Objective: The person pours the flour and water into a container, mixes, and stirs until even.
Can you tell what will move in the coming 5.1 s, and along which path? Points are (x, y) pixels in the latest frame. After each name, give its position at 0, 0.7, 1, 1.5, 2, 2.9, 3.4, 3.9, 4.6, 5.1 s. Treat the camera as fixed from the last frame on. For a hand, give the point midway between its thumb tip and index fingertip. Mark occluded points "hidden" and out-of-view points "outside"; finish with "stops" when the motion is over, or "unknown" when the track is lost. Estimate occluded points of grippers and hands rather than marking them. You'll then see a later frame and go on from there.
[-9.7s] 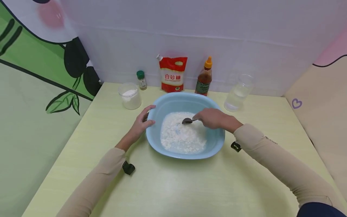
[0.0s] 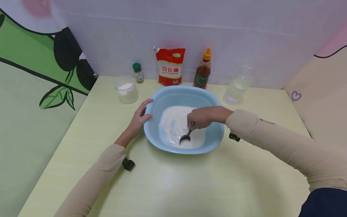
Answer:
dark brown spoon: (189, 132) (185, 131) (187, 113) (180, 128) (189, 121) (184, 120) (189, 123) (183, 114) (178, 127) (197, 118)
right hand: (186, 129) (184, 127) (185, 113) (181, 124) (185, 118) (181, 118) (185, 120) (181, 114) (176, 124) (195, 116)

